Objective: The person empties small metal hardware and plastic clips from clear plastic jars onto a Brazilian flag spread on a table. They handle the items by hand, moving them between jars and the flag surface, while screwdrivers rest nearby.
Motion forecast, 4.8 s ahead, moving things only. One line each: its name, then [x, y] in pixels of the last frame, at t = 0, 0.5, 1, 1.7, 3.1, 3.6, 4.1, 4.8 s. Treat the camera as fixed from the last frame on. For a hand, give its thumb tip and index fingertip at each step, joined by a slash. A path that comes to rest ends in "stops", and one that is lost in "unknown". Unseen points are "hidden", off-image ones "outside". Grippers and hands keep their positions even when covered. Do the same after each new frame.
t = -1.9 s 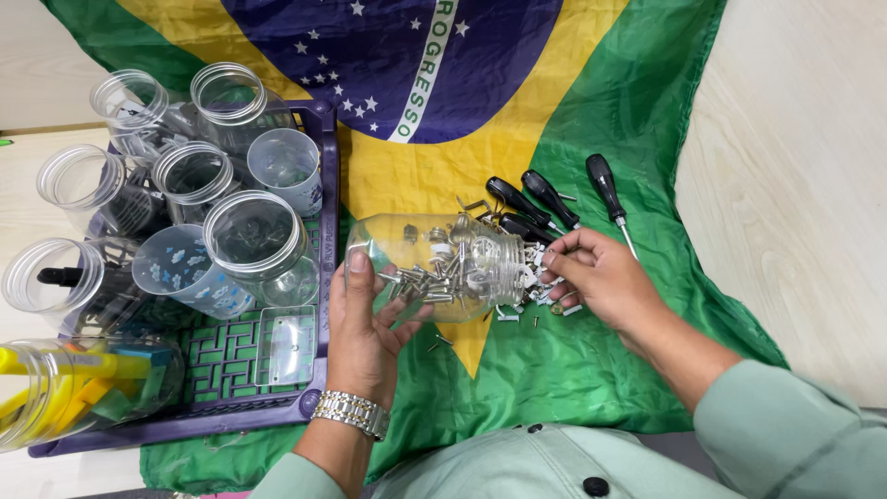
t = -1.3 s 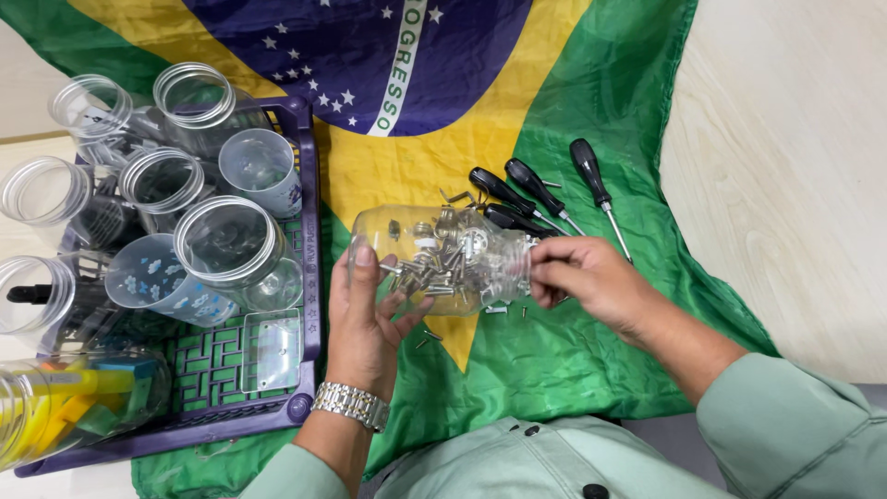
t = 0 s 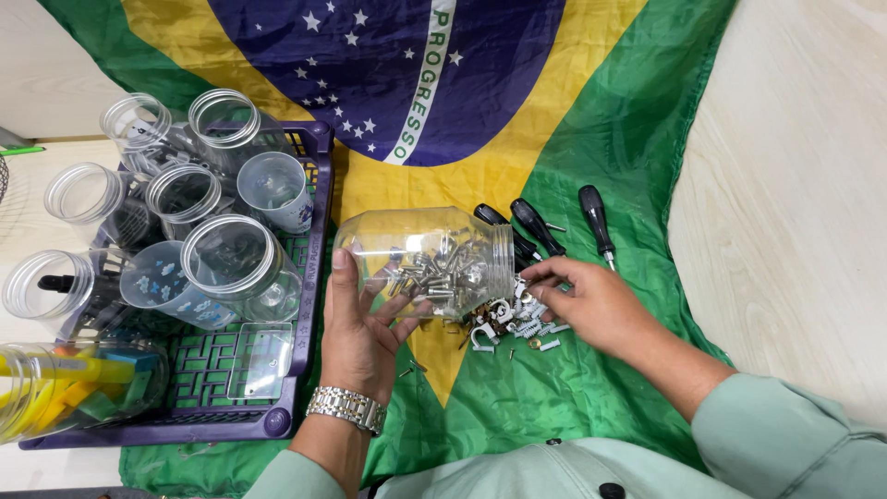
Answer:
clear plastic jar of metal hardware: [424, 262] [442, 254] [466, 274] [461, 283] [444, 271] [457, 270] [445, 277] [401, 265]
left hand: [337, 256]/[361, 246] [356, 242]/[380, 230] [404, 257]/[396, 233] [387, 266]/[398, 258] [360, 255]/[376, 240] [375, 257]/[376, 235] [355, 269]/[374, 251] [313, 265]/[335, 249]
right hand: [535, 291]/[523, 278] [530, 276]/[537, 283] [498, 311]/[479, 280] [501, 317]/[514, 308] [491, 293]/[474, 256] [487, 292]/[488, 289] [496, 291]/[495, 292] [523, 273]/[512, 271]

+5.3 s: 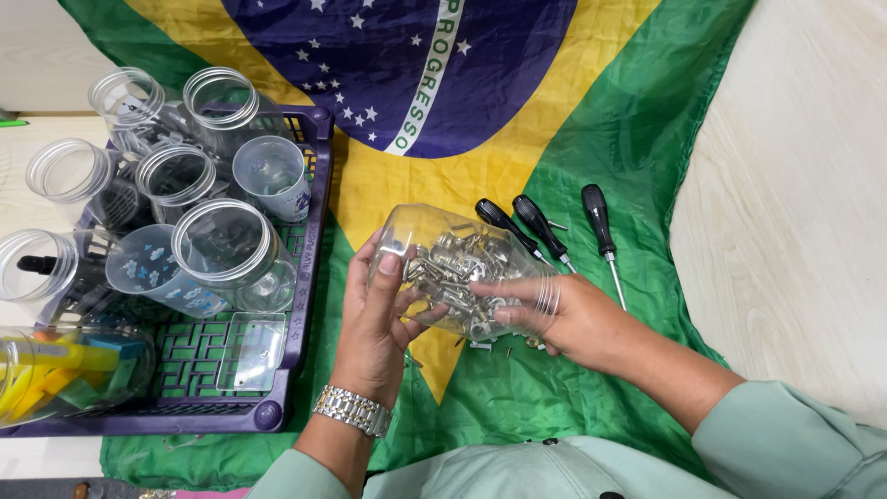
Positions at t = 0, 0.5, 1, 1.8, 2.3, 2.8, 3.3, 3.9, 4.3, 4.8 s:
clear plastic jar of metal hardware: [463, 273] [462, 277] [464, 276] [419, 273] [447, 267] [471, 283] [453, 284] [407, 271] [444, 276] [462, 281]
left hand: [387, 256]/[389, 233] [386, 260]/[392, 242] [386, 259]/[394, 243] [322, 270]/[367, 258] [360, 258]/[386, 239] [394, 270]/[399, 242] [363, 273]/[387, 254] [316, 270]/[357, 255] [356, 267]/[380, 247] [375, 263]/[402, 250]
right hand: [505, 319]/[479, 292] [498, 314]/[482, 279] [503, 307]/[491, 298] [537, 284]/[517, 273] [511, 298]/[496, 276] [499, 317]/[481, 294] [494, 310]/[491, 319] [536, 274]/[521, 283] [491, 304]/[476, 288] [495, 318]/[493, 308]

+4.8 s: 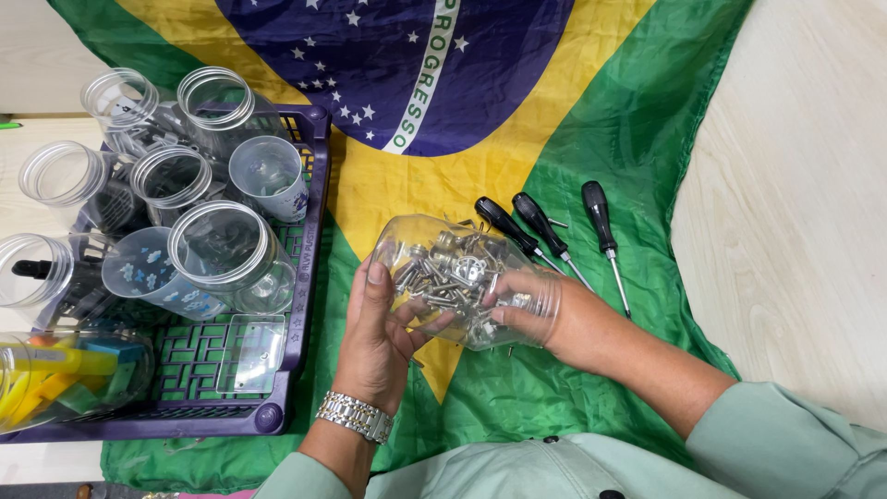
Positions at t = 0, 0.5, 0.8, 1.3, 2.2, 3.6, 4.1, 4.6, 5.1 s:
clear plastic jar of metal hardware: [463, 280] [472, 287] [460, 287] [425, 278] [471, 294] [428, 285] [465, 289] [475, 290] [432, 275]
left hand: [375, 263]/[402, 249] [388, 268]/[404, 252] [371, 273]/[400, 253] [340, 275]/[366, 260] [402, 281]/[400, 251] [336, 278]/[365, 264] [373, 273]/[401, 252] [394, 273]/[405, 255] [346, 269]/[365, 254]
right hand: [497, 317]/[494, 306] [507, 320]/[491, 307] [505, 317]/[499, 309] [536, 282]/[523, 255] [500, 329]/[499, 315] [528, 280]/[523, 300] [498, 320]/[481, 289] [499, 328]/[496, 318] [530, 277]/[527, 282]

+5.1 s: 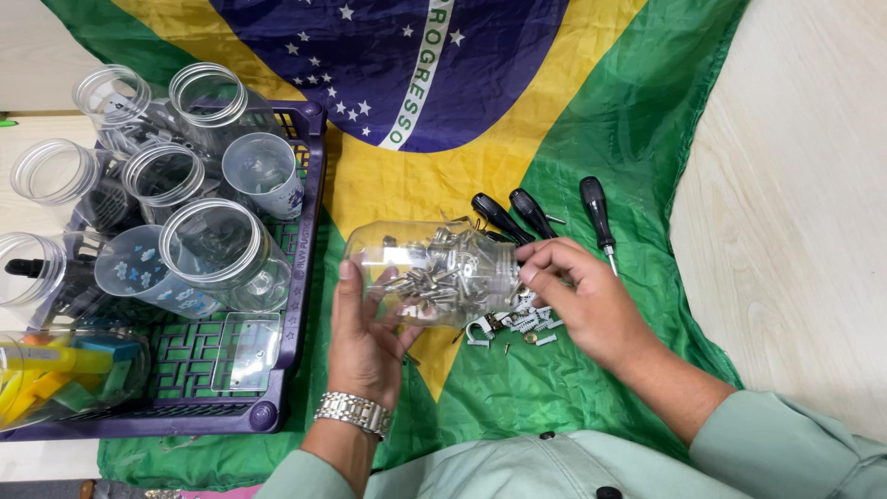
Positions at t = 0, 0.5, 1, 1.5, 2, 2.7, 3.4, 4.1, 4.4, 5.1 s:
clear plastic jar of metal hardware: [431, 273] [414, 268] [468, 281] [473, 284] [465, 285] [439, 270] [465, 281] [479, 278] [459, 270] [447, 270]
left hand: [345, 268]/[364, 252] [325, 261]/[354, 250] [386, 263]/[399, 244] [386, 264]/[403, 249] [374, 266]/[400, 249] [348, 258]/[376, 243] [381, 259]/[401, 250] [416, 264]/[405, 230] [382, 254]/[383, 234] [365, 254]/[377, 243]
right hand: [529, 275]/[526, 280] [535, 280]/[524, 276] [496, 323]/[473, 281] [500, 319]/[489, 289] [511, 307]/[492, 277] [544, 275]/[528, 270] [498, 325]/[470, 279] [504, 318]/[501, 312] [523, 289]/[514, 310] [514, 292]/[504, 289]

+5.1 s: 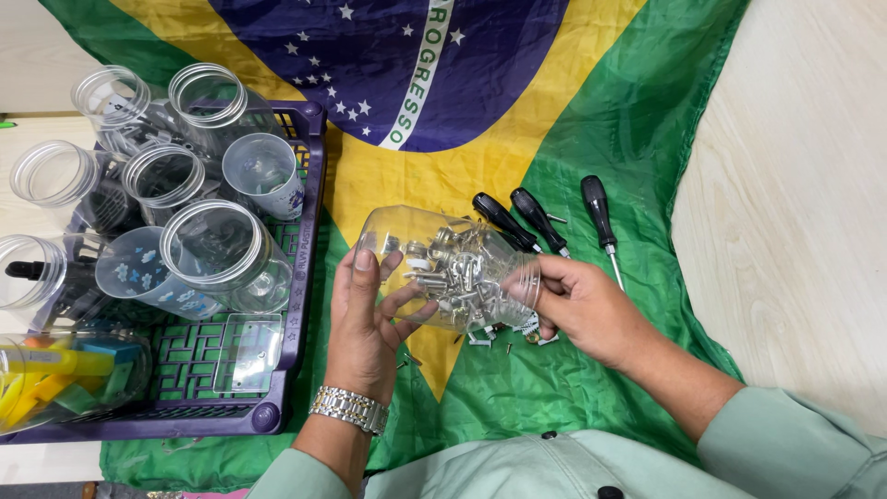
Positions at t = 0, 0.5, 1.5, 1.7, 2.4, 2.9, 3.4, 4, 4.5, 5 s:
clear plastic jar of metal hardware: [446, 269] [478, 273] [415, 273] [397, 267] [464, 279] [477, 277] [468, 282] [397, 261] [463, 277] [469, 285]
left hand: [363, 254]/[375, 242] [413, 261]/[402, 225] [320, 267]/[351, 251] [298, 271]/[333, 261] [373, 261]/[395, 243] [400, 258]/[401, 229] [381, 262]/[398, 247] [308, 261]/[331, 252] [376, 258]/[396, 245] [385, 263]/[399, 251]
right hand: [513, 291]/[503, 287] [498, 312]/[487, 278] [529, 269]/[532, 291] [531, 269]/[541, 300] [488, 316]/[467, 280] [498, 314]/[476, 281] [498, 320]/[496, 317] [554, 252]/[536, 256] [492, 309]/[473, 273] [499, 315]/[492, 305]

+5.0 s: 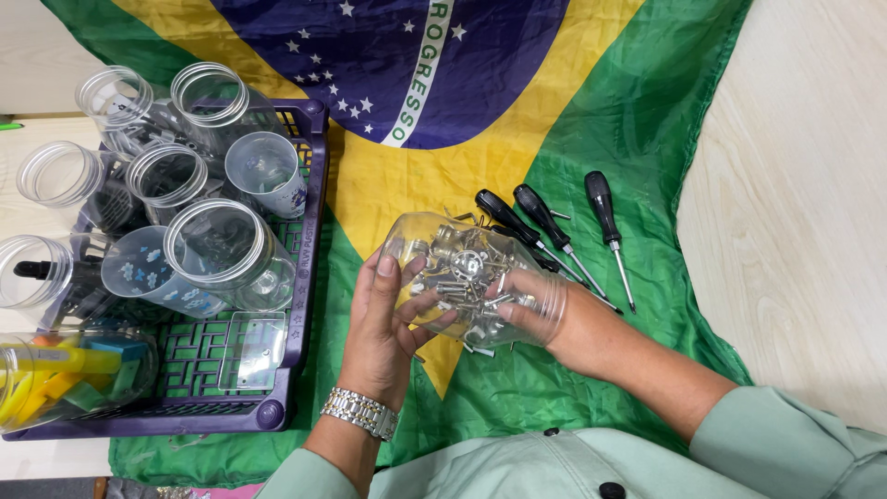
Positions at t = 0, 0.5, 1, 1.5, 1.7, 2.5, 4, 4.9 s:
clear plastic jar of metal hardware: [470, 280] [467, 280] [411, 275] [466, 290] [477, 294] [483, 293] [419, 306] [420, 290]
left hand: [384, 259]/[399, 246] [371, 264]/[398, 249] [315, 275]/[357, 264] [375, 273]/[402, 256] [391, 274]/[410, 263] [437, 282]/[412, 243] [319, 295]/[353, 273] [314, 287]/[342, 255]
right hand: [500, 310]/[493, 300] [515, 293]/[509, 288] [561, 251]/[547, 273] [499, 317]/[488, 286] [505, 328]/[501, 318] [498, 331]/[484, 313] [475, 336]/[458, 302] [482, 320]/[488, 312]

